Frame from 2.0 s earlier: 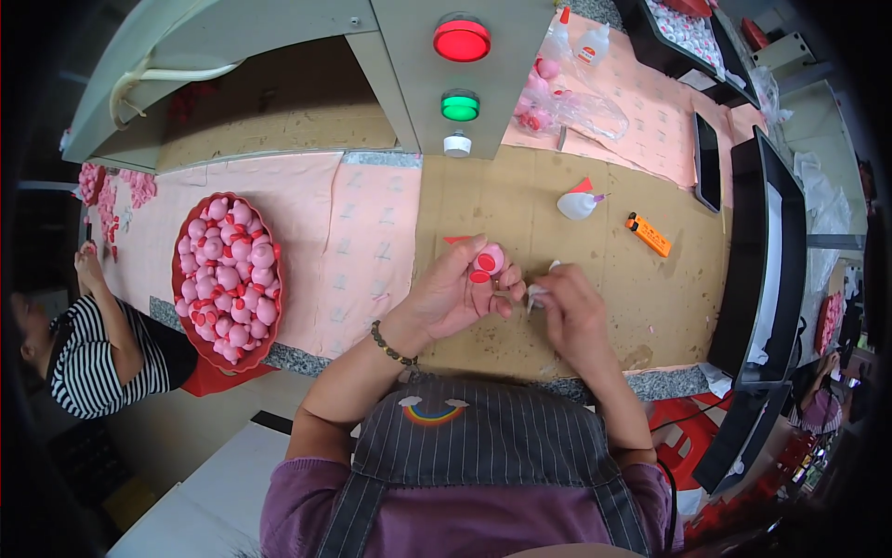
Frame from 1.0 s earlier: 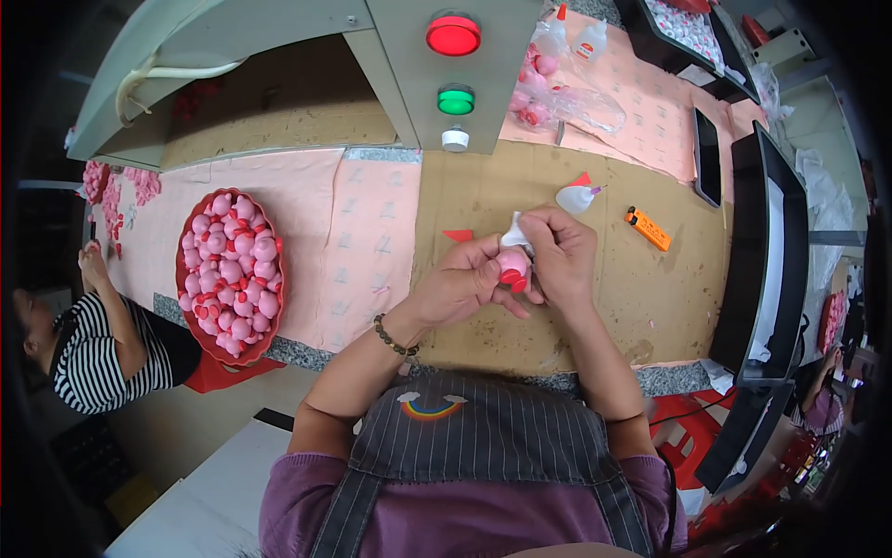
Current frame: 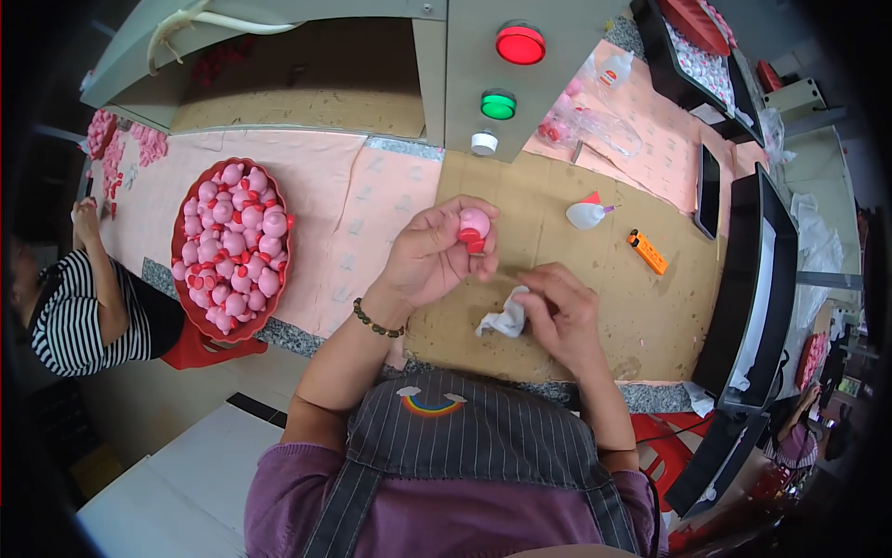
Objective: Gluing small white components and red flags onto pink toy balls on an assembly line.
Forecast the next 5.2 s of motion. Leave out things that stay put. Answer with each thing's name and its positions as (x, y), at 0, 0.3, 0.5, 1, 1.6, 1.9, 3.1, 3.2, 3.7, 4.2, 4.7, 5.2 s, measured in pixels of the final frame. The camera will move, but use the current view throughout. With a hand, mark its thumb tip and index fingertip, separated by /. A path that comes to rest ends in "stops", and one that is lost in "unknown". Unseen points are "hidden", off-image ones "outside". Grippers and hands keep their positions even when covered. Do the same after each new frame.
pink toy figure with red feet: (472, 227) (449, 208) (449, 208) (459, 212) (489, 243) (495, 251) (495, 262) (497, 260) (492, 259) (492, 257) (483, 256) (492, 255)
crumpled white tissue: (506, 317) (485, 324) stops
red triangular plastic piece: hidden hidden hidden (503, 233) (484, 224) hidden hidden hidden hidden (517, 258) hidden hidden
left hand: (448, 214)/(490, 213) (425, 184)/(464, 194) (425, 185)/(462, 199) (435, 187)/(471, 201) (480, 219)/(498, 240) (489, 233)/(506, 249) (480, 230)/(498, 257) (481, 232)/(499, 257) (477, 233)/(500, 256) (477, 222)/(498, 251) (466, 225)/(496, 249) (469, 224)/(499, 249)
right hand: (525, 294)/(527, 284) (490, 241)/(490, 225) (482, 247)/(481, 231) (516, 235)/(515, 231) (502, 232)/(497, 225) (530, 265)/(524, 260) (509, 257)/(504, 257) (511, 249)/(506, 249) (507, 245)/(500, 241) (535, 259)/(530, 249) (499, 270)/(492, 251) (502, 274)/(494, 269)

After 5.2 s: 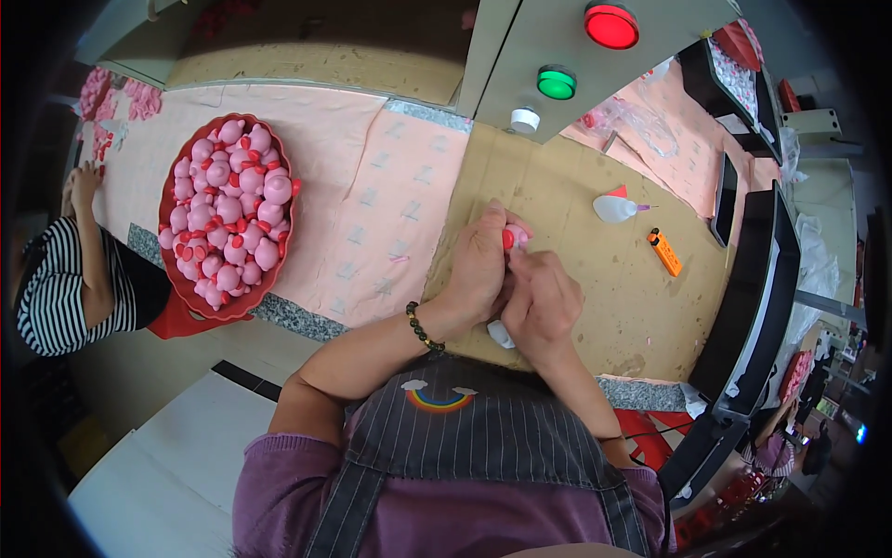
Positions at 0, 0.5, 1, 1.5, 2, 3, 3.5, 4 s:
pink toy figure with red feet: (514, 239) (523, 244) (545, 240) (522, 244) (518, 242) (508, 230) (512, 241) (522, 249)
red triangular plastic piece: hidden hidden (580, 256) (526, 249) hidden hidden hidden (532, 217)
left hand: (493, 203)/(522, 233) (510, 216)/(529, 233) (550, 251)/(553, 223) (510, 212)/(535, 234) (507, 211)/(522, 241) (497, 201)/(509, 230) (503, 206)/(513, 232) (510, 210)/(523, 240)
right hand: (526, 260)/(519, 255) (533, 278)/(528, 275) (587, 260)/(585, 252) (540, 248)/(539, 243) (546, 237)/(540, 238) (523, 234)/(518, 235) (532, 226)/(529, 225) (549, 211)/(542, 214)

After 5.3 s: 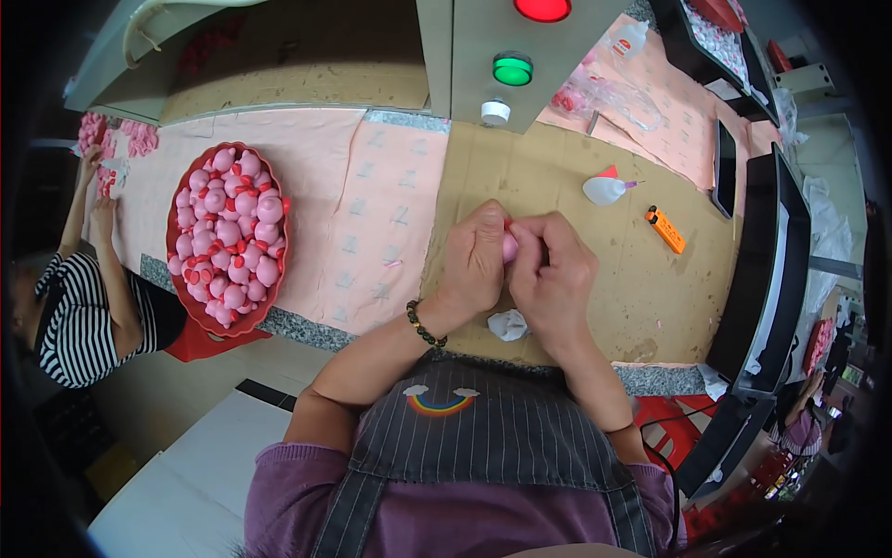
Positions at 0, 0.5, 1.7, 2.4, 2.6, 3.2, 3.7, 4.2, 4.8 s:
pink toy figure with red feet: (509, 246) (512, 245) (505, 223) (510, 203) (509, 203) (506, 208) (506, 215) (518, 209) (501, 218)
red triangular plastic piece: (509, 225) hidden hidden (543, 207) (541, 206) (543, 206) (543, 210) (544, 209) hidden
left hand: (494, 206)/(503, 241) (501, 215)/(512, 244) (482, 186)/(504, 210) (519, 211)/(522, 196) (522, 223)/(516, 185) (524, 225)/(512, 193) (526, 229)/(514, 202) (525, 228)/(522, 195) (485, 181)/(517, 216)
right hand: (526, 224)/(525, 229) (529, 208)/(524, 213) (528, 215)/(523, 205) (554, 204)/(547, 190) (549, 205)/(543, 191) (552, 204)/(543, 194) (551, 206)/(544, 197) (552, 205)/(545, 200) (522, 226)/(519, 217)

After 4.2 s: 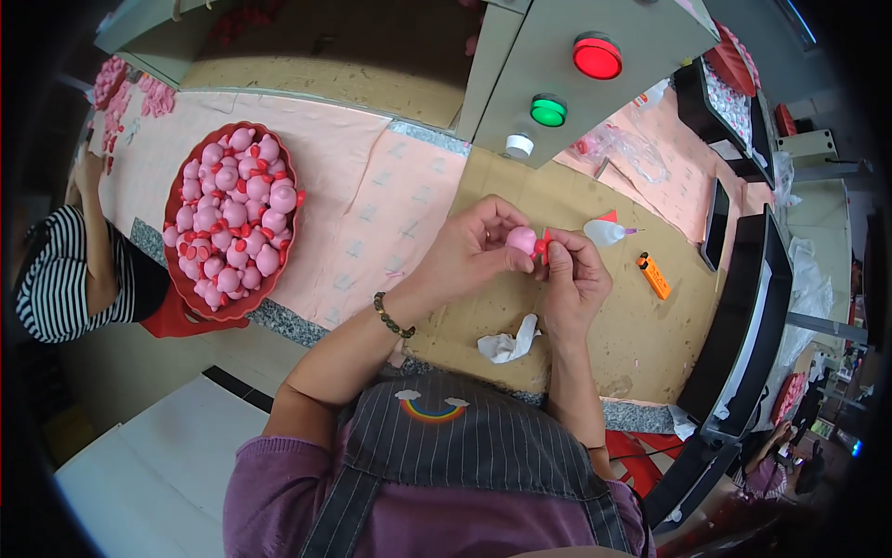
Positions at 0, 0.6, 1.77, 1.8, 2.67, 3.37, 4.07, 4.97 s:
pink toy figure with red feet: (524, 241) (506, 247) (488, 238) (488, 238) (683, 223) hidden hidden hidden
red triangular plastic piece: (546, 244) hidden (520, 258) stops
left hand: (528, 259)/(529, 228) (497, 210)/(521, 247) (472, 198)/(503, 222) (469, 197)/(502, 219) (524, 263)/(531, 234) (423, 115)/(421, 84) (473, 14)/(469, 0) (500, 221)/(524, 193)
right hand: (555, 242)/(549, 236) (526, 257)/(526, 249) (505, 272)/(531, 247) (499, 270)/(527, 243) (677, 219)/(694, 215) (596, 320)/(590, 318) (521, 325)/(510, 319) (542, 263)/(560, 232)

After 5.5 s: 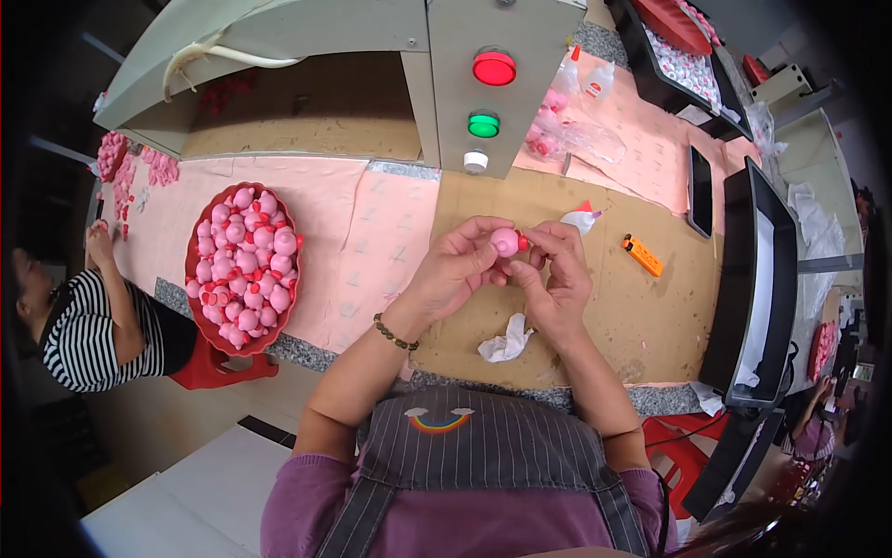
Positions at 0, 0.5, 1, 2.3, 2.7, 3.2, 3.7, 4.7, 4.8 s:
pink toy figure with red feet: (507, 243) (504, 265) (497, 263) stops
white glue bottle with purple nozzle: (578, 220) (578, 220) (578, 220) (591, 239) (565, 244) (561, 246) (552, 247) stops
left hand: (492, 243)/(508, 226) (508, 284)/(509, 240) (504, 282)/(507, 246) (500, 278)/(503, 266) stops
right hand: (517, 263)/(527, 234) (521, 256)/(521, 246) (600, 240)/(631, 214) (585, 250)/(591, 226) (554, 248)/(568, 240) (550, 255)/(560, 239) stops

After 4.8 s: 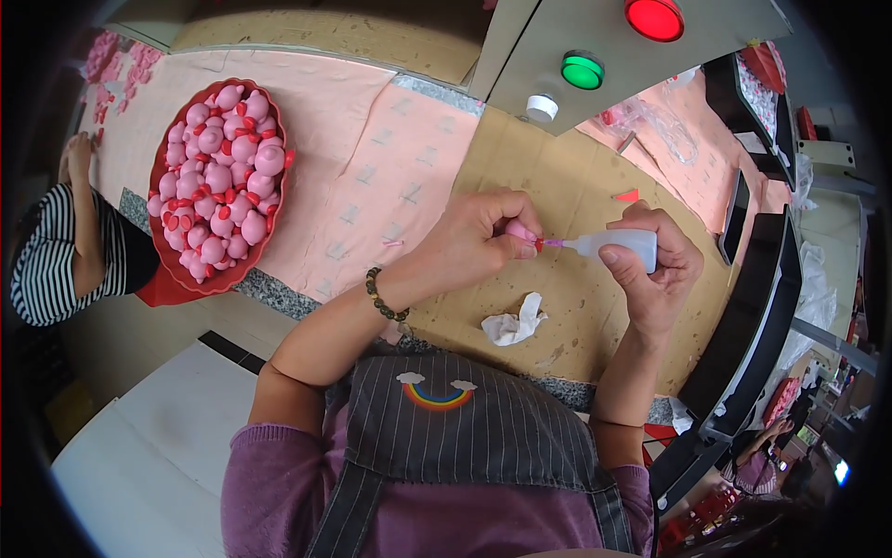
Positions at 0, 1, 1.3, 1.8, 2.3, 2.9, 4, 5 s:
pink toy figure with red feet: (523, 233) (523, 233) (524, 233) (529, 224) (528, 228) (525, 228) (546, 258) (550, 283)
crumpled white tissue: (513, 324) (513, 324) (513, 324) (513, 324) (513, 324) (500, 333) (560, 230) (554, 196)
white glue bottle with purple nozzle: (620, 248) (611, 247) (618, 248) (660, 220) (609, 214) stops
left hand: (529, 247)/(529, 240) (521, 246)/(529, 240) (522, 244)/(528, 240) (534, 245)/(538, 215) (534, 248)/(539, 214) (525, 247)/(534, 217) (545, 277)/(556, 241) (542, 287)/(558, 262)
right hand: (601, 246)/(616, 237) (590, 248)/(608, 236) (599, 250)/(615, 234) (651, 225)/(662, 213) (625, 275)/(637, 272) (518, 345)/(512, 333) (569, 258)/(565, 235) (563, 293)/(563, 283)

